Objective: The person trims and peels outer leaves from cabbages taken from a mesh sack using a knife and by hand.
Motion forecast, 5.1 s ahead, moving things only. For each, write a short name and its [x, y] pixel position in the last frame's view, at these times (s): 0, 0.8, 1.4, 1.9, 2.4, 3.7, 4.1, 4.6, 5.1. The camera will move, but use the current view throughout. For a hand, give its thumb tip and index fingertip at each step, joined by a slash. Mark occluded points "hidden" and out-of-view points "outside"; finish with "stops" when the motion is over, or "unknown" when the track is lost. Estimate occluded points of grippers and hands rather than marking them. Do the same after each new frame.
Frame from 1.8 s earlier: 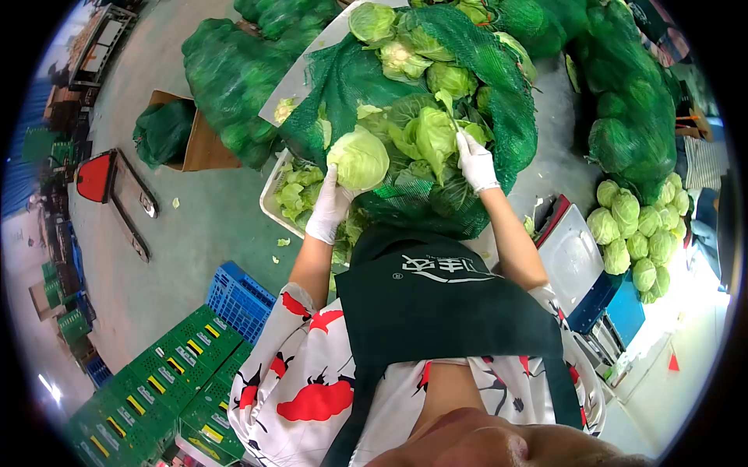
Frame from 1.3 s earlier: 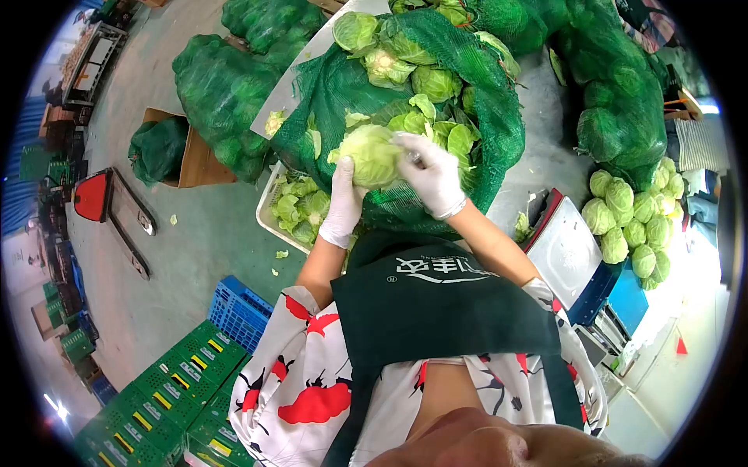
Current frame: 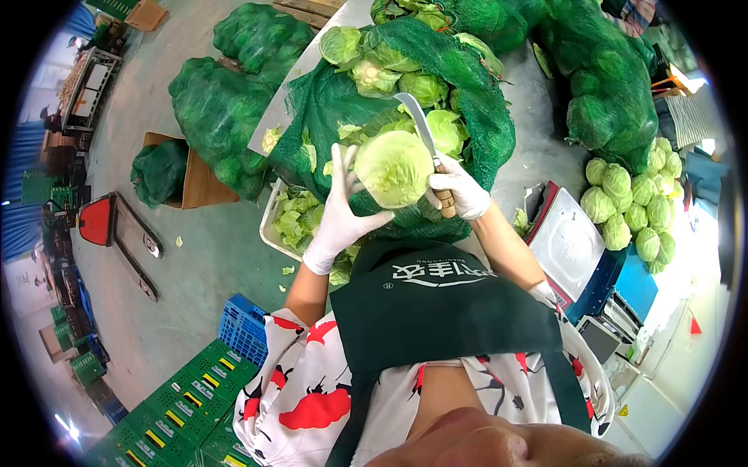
pale green cabbage: [394, 169] [375, 174] [369, 181] [370, 178] [345, 202] [638, 211] hidden hidden hidden
pale green cabbage: [375, 77] [375, 77] [375, 77] [375, 77] [375, 77] [375, 77] [373, 74] [378, 70] [390, 130]
wooden-handled knife: [428, 142] [373, 179] [466, 107] [425, 153] hidden hidden [477, 136] [460, 85] [430, 105]
left hand: [396, 216]/[334, 143] [396, 201]/[355, 149] [373, 211]/[352, 161] [329, 174]/[364, 157] [317, 177]/[376, 164] [405, 139]/[404, 131] [392, 70]/[351, 56] [409, 57]/[369, 22] [373, 163]/[349, 129]
right hand: [426, 177]/[412, 158] [390, 190]/[390, 149] [467, 114]/[462, 108] [406, 176]/[415, 160] [434, 155]/[448, 140] [631, 188]/[642, 192] [470, 153]/[469, 142] [451, 96]/[447, 94] [418, 120]/[424, 123]

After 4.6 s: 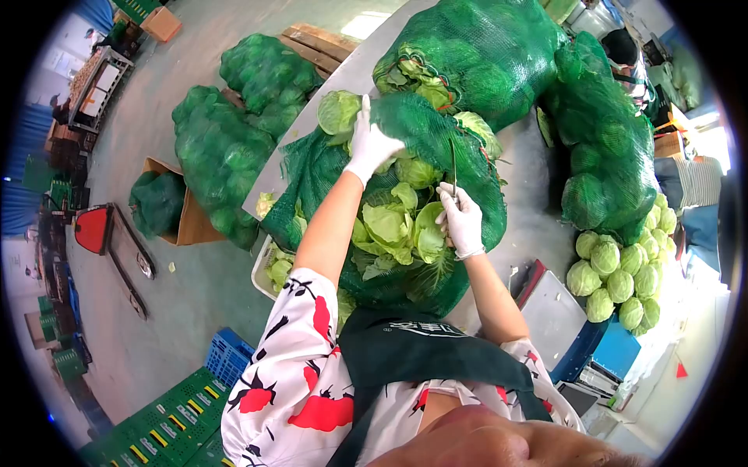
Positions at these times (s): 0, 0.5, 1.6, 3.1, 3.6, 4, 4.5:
pale green cabbage: [374, 152] [381, 218] [349, 249] [344, 250] [344, 270] [360, 270] [330, 266]
wooden-handled knife: [455, 181] [422, 198] [401, 208] hidden [359, 258] hidden hidden
left hand: [406, 140]/[369, 97] [361, 249]/[341, 210] [360, 269]/[330, 229] [352, 274]/[317, 238] [344, 278]/[331, 260] [360, 283]/[340, 253] [343, 276]/[310, 265]
right hand: [443, 195]/[441, 189] [408, 214]/[415, 215] [398, 220]/[406, 215] [394, 269]/[400, 264] [362, 269]/[368, 246] [384, 233]/[386, 225] [390, 232]/[393, 227]

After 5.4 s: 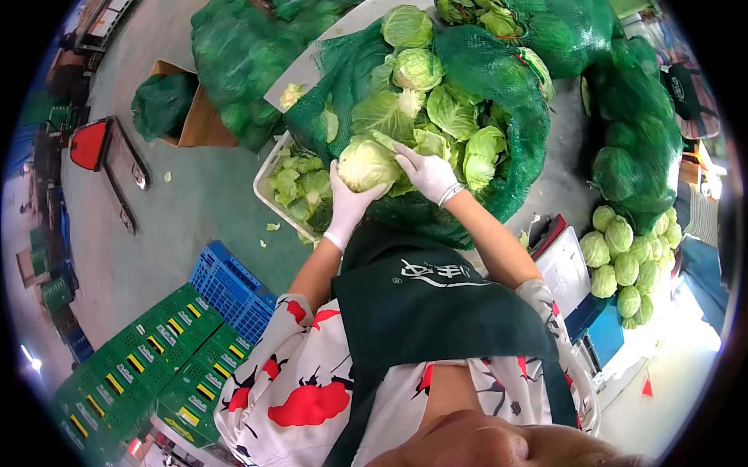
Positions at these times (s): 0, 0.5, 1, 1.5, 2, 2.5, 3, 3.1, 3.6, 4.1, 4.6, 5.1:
pale green cabbage: [368, 166] [376, 160] [370, 166] [367, 169] [355, 188] [383, 158] [380, 153] [382, 150] [380, 143] [379, 149] [375, 148] [354, 155]
wooden-handled knife: hidden hidden [408, 133] [416, 142] hidden hidden hidden hidden hidden hidden [415, 126] [419, 120]
left hand: [382, 187]/[335, 161] [393, 184]/[350, 149] [382, 192]/[343, 157] [379, 194]/[343, 156] [365, 199]/[335, 175] [392, 183]/[354, 136] [392, 182]/[348, 137] [392, 181]/[351, 131] [395, 168]/[358, 124] [392, 175]/[348, 130] [392, 176]/[351, 129] [349, 162]/[342, 139]
right hand: [401, 158]/[398, 144] [388, 154]/[386, 134] [389, 142]/[415, 124] [401, 155]/[413, 130] [418, 149]/[420, 130] [406, 153]/[411, 135] [421, 130]/[424, 126] [423, 133]/[432, 122] [396, 136]/[398, 115] [386, 138]/[419, 118] [397, 144]/[408, 145] [410, 143]/[414, 141]

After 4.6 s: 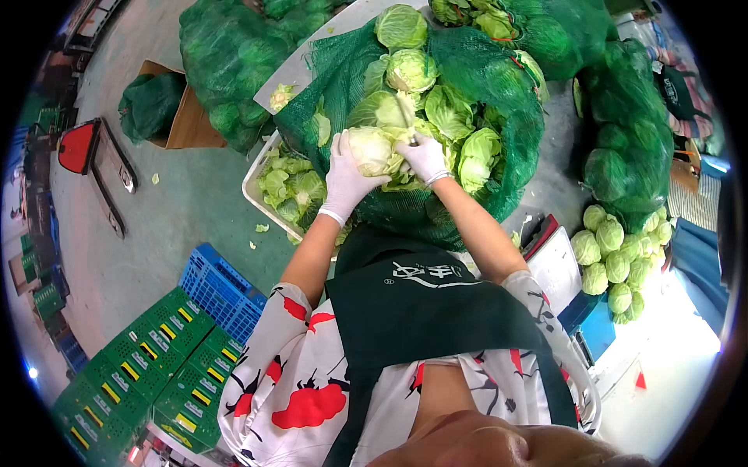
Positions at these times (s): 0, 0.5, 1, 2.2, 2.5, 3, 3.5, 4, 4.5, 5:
pale green cabbage: [369, 152] [348, 159] [308, 152] [498, 208] [566, 237] [648, 306] [641, 295] hidden hidden hidden
wooden-handled knife: [409, 128] [414, 122] [407, 140] [542, 202] [556, 273] [573, 249] [589, 224] [604, 196] [474, 123] [424, 116]
bunch of loose cabbage leaves: [437, 131] [437, 131] [437, 131] [437, 131] [437, 131] [437, 131] [437, 131] [423, 143] [407, 142] [393, 159]
left hand: [386, 180]/[344, 132] [344, 167]/[335, 142] [269, 164]/[321, 136] [469, 214]/[471, 172] [543, 247]/[541, 207] [543, 224]/[547, 200] [481, 172]/[481, 145] [456, 177]/[461, 120] [429, 170]/[394, 110] [402, 183]/[374, 133]
right hand: [391, 148]/[402, 148] [403, 146]/[407, 144] [391, 147]/[406, 136] [532, 219]/[507, 221] [580, 259]/[562, 246] [653, 309]/[645, 322] [637, 295]/[638, 303] [610, 204]/[614, 194] [451, 143]/[479, 116] [410, 148]/[407, 140]

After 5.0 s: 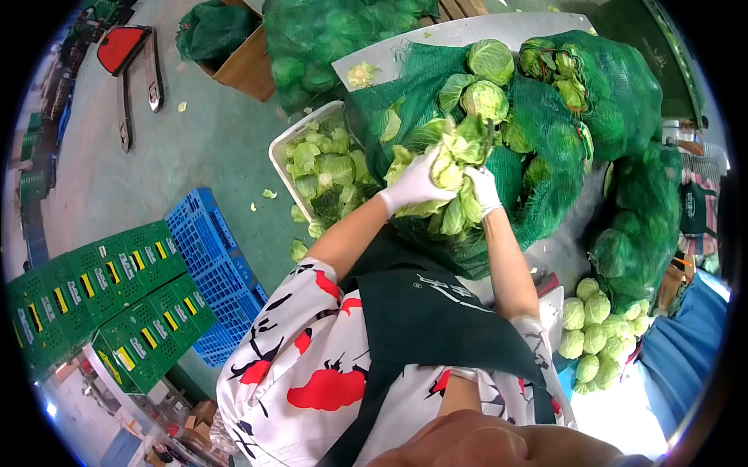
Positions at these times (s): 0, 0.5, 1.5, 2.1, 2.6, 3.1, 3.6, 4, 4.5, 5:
pale green cabbage: [484, 102] [484, 102] [486, 100] [470, 117] [470, 149] [471, 176] [476, 173] [479, 177] [460, 167] [458, 171]
wooden-handled knife: [485, 146] [352, 142] [505, 221] [504, 230] [500, 230] [483, 205] [481, 185] [484, 189] [475, 176] [477, 172]
bunch of loose cabbage leaves: [442, 173] [323, 171] [324, 162] stops
left hand: [453, 196]/[441, 142] [320, 177]/[296, 149] [489, 82]/[499, 93] [443, 119]/[423, 95] [474, 173]/[474, 130] [471, 204]/[472, 142] [476, 198]/[476, 153] [478, 200]/[479, 153] [454, 202]/[467, 168] [446, 198]/[465, 152]
right hand: [463, 169]/[461, 161] [340, 177]/[348, 142] [488, 229]/[486, 221] [486, 239]/[485, 231] [485, 236]/[486, 227] [480, 213]/[483, 212] [481, 204]/[488, 202] [483, 203]/[488, 198] [464, 195]/[478, 171] [469, 178]/[465, 190]

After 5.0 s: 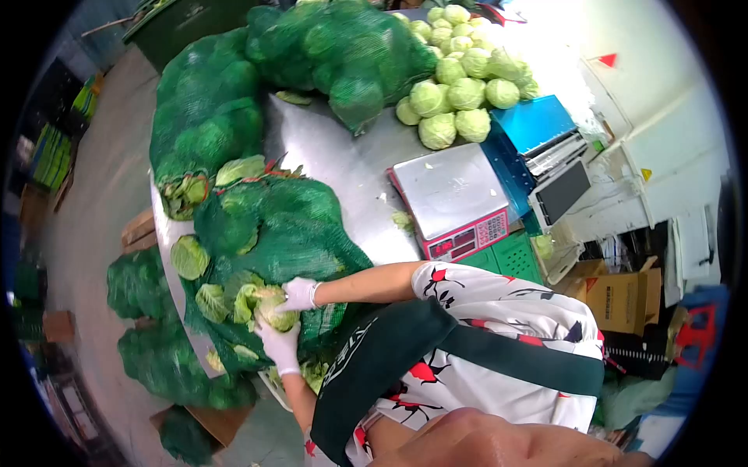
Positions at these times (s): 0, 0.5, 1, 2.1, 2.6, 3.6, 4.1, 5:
pale green cabbage: [275, 308] [278, 322] [283, 320] [283, 307] [286, 301] [285, 301] [273, 293] [285, 283]
wooden-handled knife: [278, 285] [278, 277] [285, 298] [292, 253] [300, 290] [295, 251] [302, 266] hidden
left hand: [296, 324]/[254, 310] [293, 326]/[263, 335] [303, 323]/[265, 330] [307, 320]/[263, 317] [311, 308]/[267, 308] [300, 317]/[264, 298] [291, 295]/[253, 303] [292, 308]/[261, 291]
right hand: [274, 309]/[292, 300] [284, 287]/[287, 283] [283, 302]/[279, 290] [297, 260]/[295, 246] [291, 290]/[293, 285] [296, 252]/[298, 251] [305, 267]/[313, 270] [274, 261]/[276, 257]

